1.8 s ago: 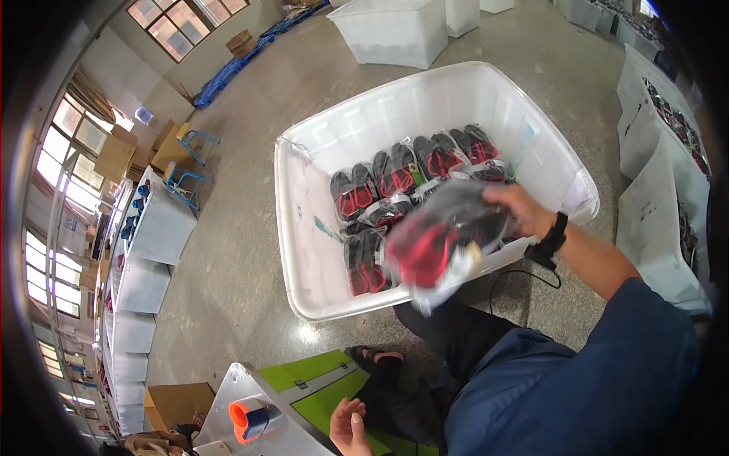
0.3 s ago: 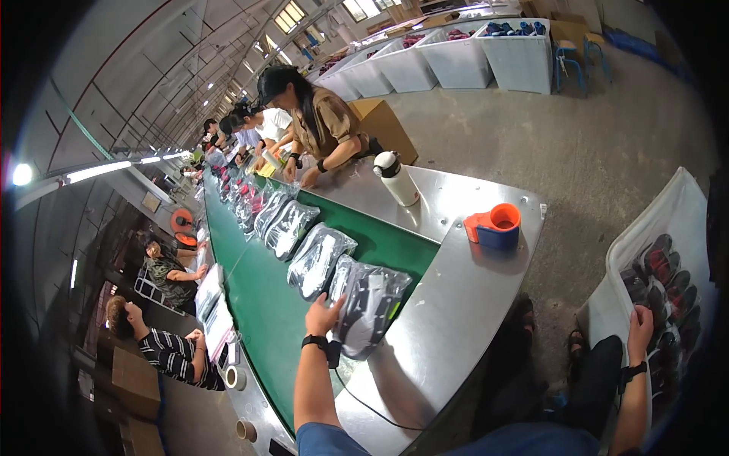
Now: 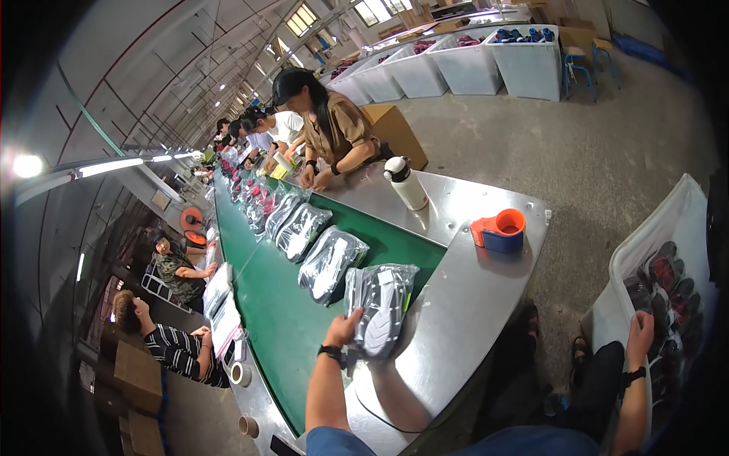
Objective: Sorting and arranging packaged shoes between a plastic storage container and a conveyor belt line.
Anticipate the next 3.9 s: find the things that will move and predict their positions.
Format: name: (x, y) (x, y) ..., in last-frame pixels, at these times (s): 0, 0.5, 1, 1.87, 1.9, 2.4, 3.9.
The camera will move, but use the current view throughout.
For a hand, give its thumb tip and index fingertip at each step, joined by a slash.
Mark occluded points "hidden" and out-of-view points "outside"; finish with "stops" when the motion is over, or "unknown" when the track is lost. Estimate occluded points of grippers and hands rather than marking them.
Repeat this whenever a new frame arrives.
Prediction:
bagged pair of black and red shoes: (379, 308) (390, 307) (448, 328) (526, 392) (530, 394) (669, 322) hidden
bagged pair of black and red shoes: (330, 263) (330, 263) (330, 263) hidden hidden hidden (373, 289)
left hand: (359, 310)/(345, 321) (386, 336)/(356, 325) (419, 350)/(401, 332) (514, 405)/(519, 352) (517, 404)/(524, 352) (516, 360)/(523, 335) (390, 320)/(366, 308)
right hand: (638, 318)/(640, 315) (640, 323)/(642, 317) (637, 321)/(641, 315) (576, 373)/(568, 352) (579, 376)/(572, 356) unknown

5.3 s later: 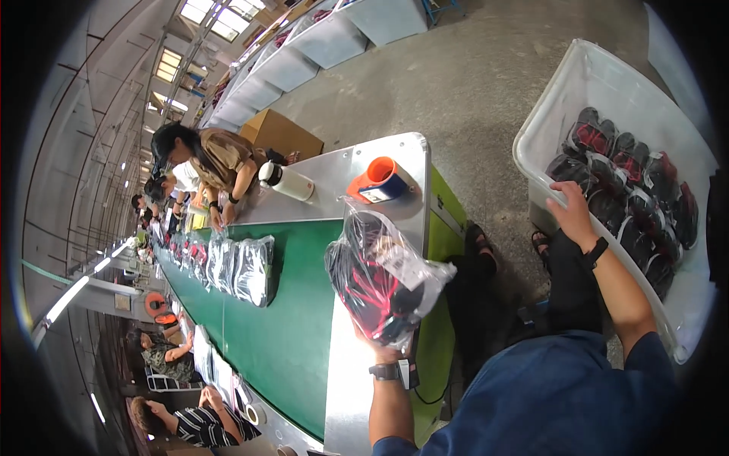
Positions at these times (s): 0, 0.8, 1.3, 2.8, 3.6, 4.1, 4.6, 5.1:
bagged pair of black and red shoes: (382, 277) (480, 310) (602, 175) hidden hidden hidden hidden (630, 149)
bagged pair of black and red shoes: (253, 270) hidden hidden (273, 270) (290, 284) (311, 293) (314, 292) (316, 283)
left hand: (352, 310)/(364, 288) (440, 314)/(449, 301) (423, 295)/(424, 280) (280, 276)/(268, 281) (299, 305)/(312, 295) (304, 298)/(314, 285) (300, 294)/(307, 279) (298, 312)/(307, 297)
right hand: (552, 201)/(555, 187) (515, 286)/(498, 253) (653, 156)/(647, 162) (567, 199)/(569, 183) (566, 197)/(568, 181) (565, 202)/(566, 181) stops

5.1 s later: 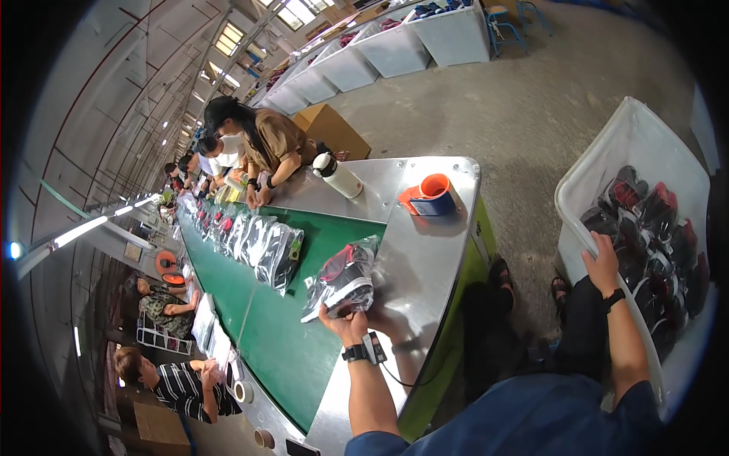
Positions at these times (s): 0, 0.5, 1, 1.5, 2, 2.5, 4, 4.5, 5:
bagged pair of black and red shoes: (343, 280) (335, 288) (432, 288) (482, 337) (581, 298) (628, 180) stops
bagged pair of black and red shoes: (280, 255) (280, 255) hidden hidden hidden hidden (299, 265) (320, 269) (352, 283)
left hand: (319, 304)/(330, 291) (311, 324)/(319, 299) (396, 322)/(426, 304) (452, 341)/(458, 328) (463, 316)/(466, 301) (455, 334)/(457, 323) (291, 271)/(284, 273) (329, 281)/(310, 281) (374, 295)/(377, 293)
right hand: (589, 254)/(595, 233) (584, 249)/(591, 229) (495, 322)/(499, 274) (557, 316)/(538, 286) (648, 270)/(640, 266) (623, 226)/(616, 230) (591, 261)/(599, 235) (596, 264)/(603, 237) (597, 264)/(603, 238)

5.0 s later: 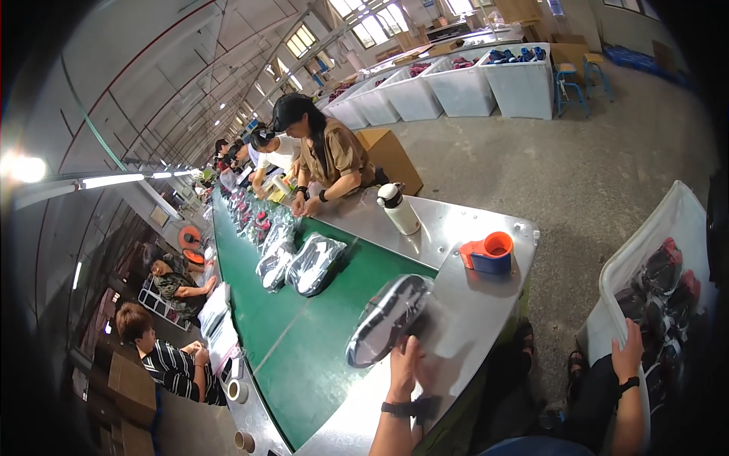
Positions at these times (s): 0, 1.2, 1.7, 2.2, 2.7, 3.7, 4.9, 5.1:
bagged pair of black and red shoes: (388, 319) (395, 312) (438, 327) (514, 405) (611, 412) hidden hidden hidden
bagged pair of black and red shoes: (316, 263) (316, 263) (316, 263) hidden hidden hidden (344, 280) (347, 283)
left hand: (411, 338)/(412, 335) (359, 339)/(376, 324) (398, 341)/(425, 326) (462, 343)/(471, 341) (566, 379)/(569, 354) (519, 381)/(524, 366) (362, 289)/(340, 280) (366, 294)/(345, 285)
right hand: (620, 344)/(631, 321) (615, 344)/(628, 320) (617, 342)/(627, 320) (588, 387)/(593, 351) (614, 407)/(624, 388) (660, 401)/(664, 398) (629, 350)/(636, 341) (629, 347)/(636, 339)

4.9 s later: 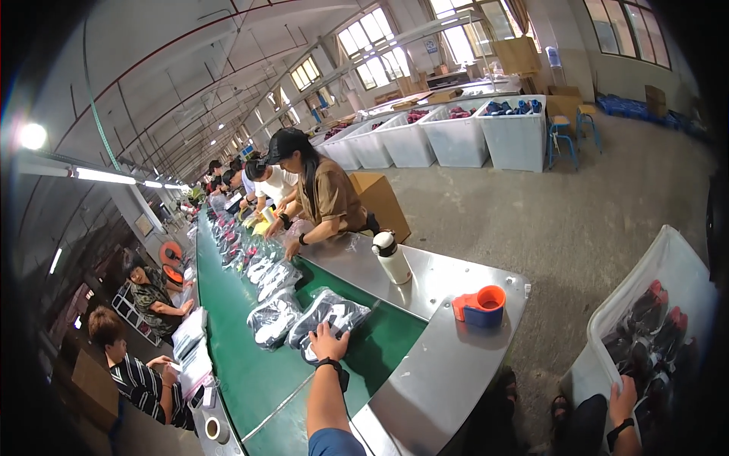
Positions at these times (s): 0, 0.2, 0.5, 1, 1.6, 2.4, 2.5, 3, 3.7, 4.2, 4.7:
bagged pair of black and red shoes: (328, 323) (332, 326) (345, 335) (362, 367) (386, 376) (547, 455) (588, 448) hidden (652, 416) stops
bagged pair of black and red shoes: (273, 319) (273, 319) (273, 319) (273, 319) (273, 319) (273, 319) (273, 319) (273, 319) (273, 319) (273, 319) (292, 344)
left hand: (347, 334)/(325, 322) (352, 339)/(330, 329) (384, 375)/(359, 366) (331, 375)/(356, 367) (353, 397)/(355, 375) (519, 405)/(523, 416) (527, 392)/(537, 406) (478, 391)/(492, 395) (485, 404)/(494, 402) (367, 362)/(362, 357) (311, 337)/(296, 334)
right hand: (617, 388)/(623, 379) (617, 385)/(624, 377) (617, 384)/(624, 376) (613, 389)/(623, 373) (610, 391)/(622, 374) (614, 423)/(610, 403) (635, 414)/(633, 405) unknown

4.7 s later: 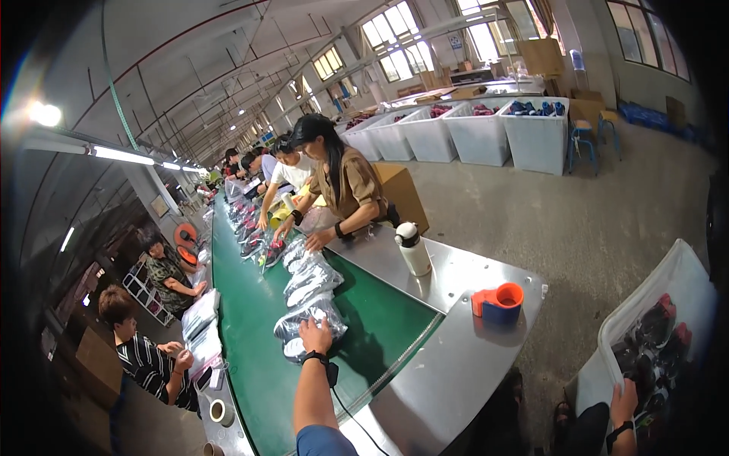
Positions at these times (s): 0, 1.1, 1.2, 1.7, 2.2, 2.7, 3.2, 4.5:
bagged pair of black and red shoes: (310, 327) (340, 386) (344, 382) (364, 362) (486, 376) hidden hidden (641, 412)
left hand: (329, 321)/(314, 318) (306, 393)/(325, 392) (316, 383)/(330, 383) (330, 379)/(345, 367) (420, 417)/(427, 392) (549, 442)/(562, 418) (470, 392)/(481, 384) (449, 390)/(451, 381)
right hand: (620, 389)/(627, 383) (616, 393)/(626, 380) (616, 393)/(626, 379) (615, 398)/(626, 381) (615, 398)/(625, 374) (607, 454)/(612, 433) unknown

